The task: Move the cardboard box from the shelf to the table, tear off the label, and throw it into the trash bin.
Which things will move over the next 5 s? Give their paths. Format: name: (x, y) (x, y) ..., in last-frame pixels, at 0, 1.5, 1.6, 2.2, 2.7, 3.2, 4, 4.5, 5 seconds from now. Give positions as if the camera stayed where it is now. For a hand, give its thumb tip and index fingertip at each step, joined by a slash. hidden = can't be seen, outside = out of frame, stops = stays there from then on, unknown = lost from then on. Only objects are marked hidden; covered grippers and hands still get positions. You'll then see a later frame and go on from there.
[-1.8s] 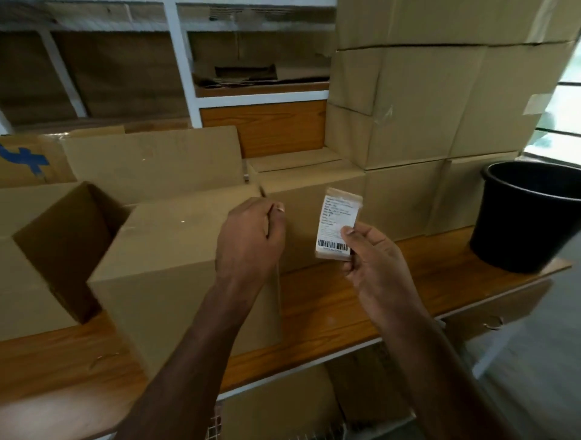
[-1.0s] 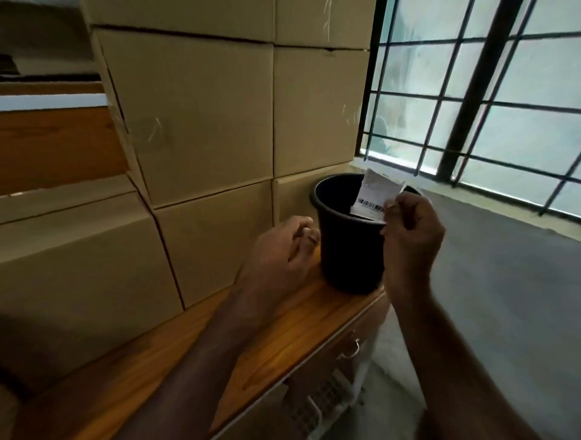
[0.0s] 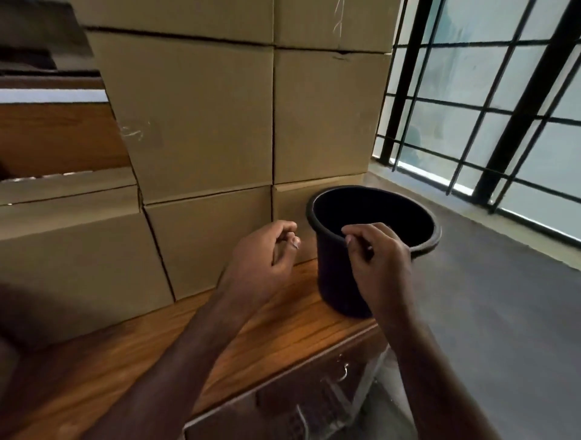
cardboard box with flap seam: (77, 257) (77, 257) (77, 257) (77, 257) (77, 257) (77, 257) (86, 256) (61, 262) (31, 296)
left hand: (298, 237)/(298, 222) outside outside outside outside outside outside outside outside
right hand: (352, 236)/(345, 227) outside outside outside outside outside (92, 248)/(100, 208) (54, 263)/(68, 226) (6, 291)/(57, 263)

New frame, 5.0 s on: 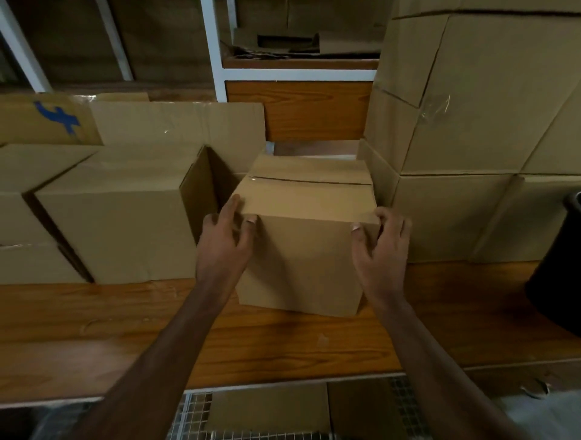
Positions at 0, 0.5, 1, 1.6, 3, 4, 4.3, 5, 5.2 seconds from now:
cardboard box with flap seam: (307, 231) (309, 259) (313, 256) (311, 227) (302, 236) (303, 268) stops
left hand: (251, 214)/(231, 191) (224, 239)/(226, 232) (242, 302)/(243, 294) (226, 217)/(230, 212) (237, 195)/(228, 191) (233, 203)/(224, 208) (233, 203)/(228, 210) (229, 206)/(226, 210) (229, 205)/(225, 208)
right hand: (355, 223)/(377, 210) (393, 240)/(396, 241) (376, 297)/(379, 282) (393, 230)/(384, 218) (374, 221)/(371, 250) (357, 215)/(369, 239) (324, 204)/(328, 174) (269, 246)/(262, 243) (272, 240)/(271, 237)

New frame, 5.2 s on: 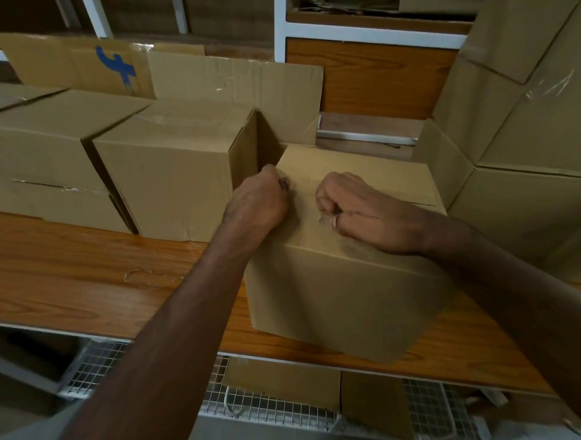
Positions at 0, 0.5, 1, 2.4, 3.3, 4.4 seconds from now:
small orange and white label: (346, 231) (347, 230) (347, 231) (355, 228) (392, 228) (354, 294)
left hand: (281, 175)/(276, 178) (282, 176)/(277, 176) (282, 175)/(275, 178) (282, 175)/(277, 176) (281, 175)/(276, 179) (283, 172)/(285, 153)
right hand: (330, 220)/(328, 216) (342, 216)/(325, 224) (335, 219)/(311, 212) (370, 213)/(360, 218) (388, 214)/(393, 224) (313, 261)/(330, 245)

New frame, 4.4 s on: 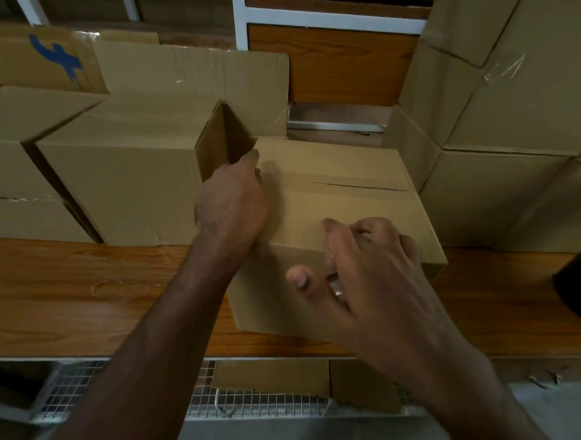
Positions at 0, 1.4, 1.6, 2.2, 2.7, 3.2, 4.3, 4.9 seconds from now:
cardboard box with flap seam: (327, 240) (323, 239) (325, 241) (324, 240) (337, 238) (330, 217) (301, 227) (289, 234)
small orange and white label: (336, 286) hidden (364, 197) (391, 208) (430, 240) hidden (389, 333) (503, 317)
left hand: (255, 166)/(254, 146) (251, 174)/(255, 166) (254, 174)/(256, 167) (264, 178)/(256, 164) (260, 198)/(234, 161) (230, 257)/(186, 203) (232, 311)/(200, 267) (323, 287)/(309, 221)
right hand: (292, 258)/(309, 238) (374, 184)/(360, 215) (376, 204)/(377, 193) (405, 195)/(408, 192) (440, 228)/(453, 250) (471, 301)/(479, 315) (396, 342)/(397, 351) (550, 341)/(535, 340)

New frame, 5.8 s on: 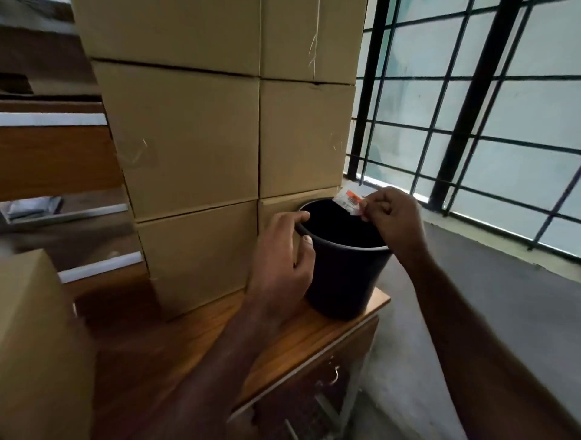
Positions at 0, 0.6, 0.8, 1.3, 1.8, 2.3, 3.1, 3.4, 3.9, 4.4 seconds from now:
cardboard box with flap seam: (38, 349) (38, 349) (38, 349) (38, 349) (38, 349) (78, 357) outside outside outside outside
left hand: (309, 235)/(309, 212) (334, 228)/(332, 208) (328, 233)/(328, 212) (234, 251)/(230, 226) outside outside unknown
right hand: (361, 202)/(362, 206) (360, 213)/(352, 211) (354, 213)/(348, 211) (249, 245)/(244, 246) outside outside/(14, 384) outside unknown

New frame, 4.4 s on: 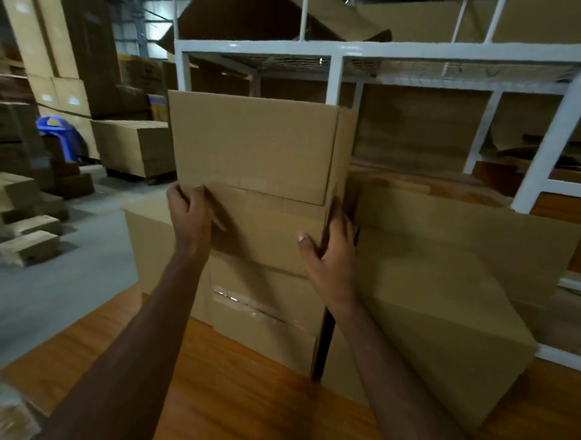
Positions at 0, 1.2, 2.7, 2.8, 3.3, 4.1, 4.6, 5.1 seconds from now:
cardboard box with flap seam: (259, 186) (187, 158) (184, 159) (183, 159) (183, 159) hidden hidden hidden
left hand: (198, 188)/(192, 181) (128, 178)/(112, 163) (131, 181)/(109, 166) (146, 189)/(124, 166) (322, 234)/(318, 199) unknown
right hand: (301, 232)/(331, 203) (195, 216)/(220, 181) (190, 213)/(218, 180) (198, 214)/(222, 183) (357, 256)/(385, 223) unknown

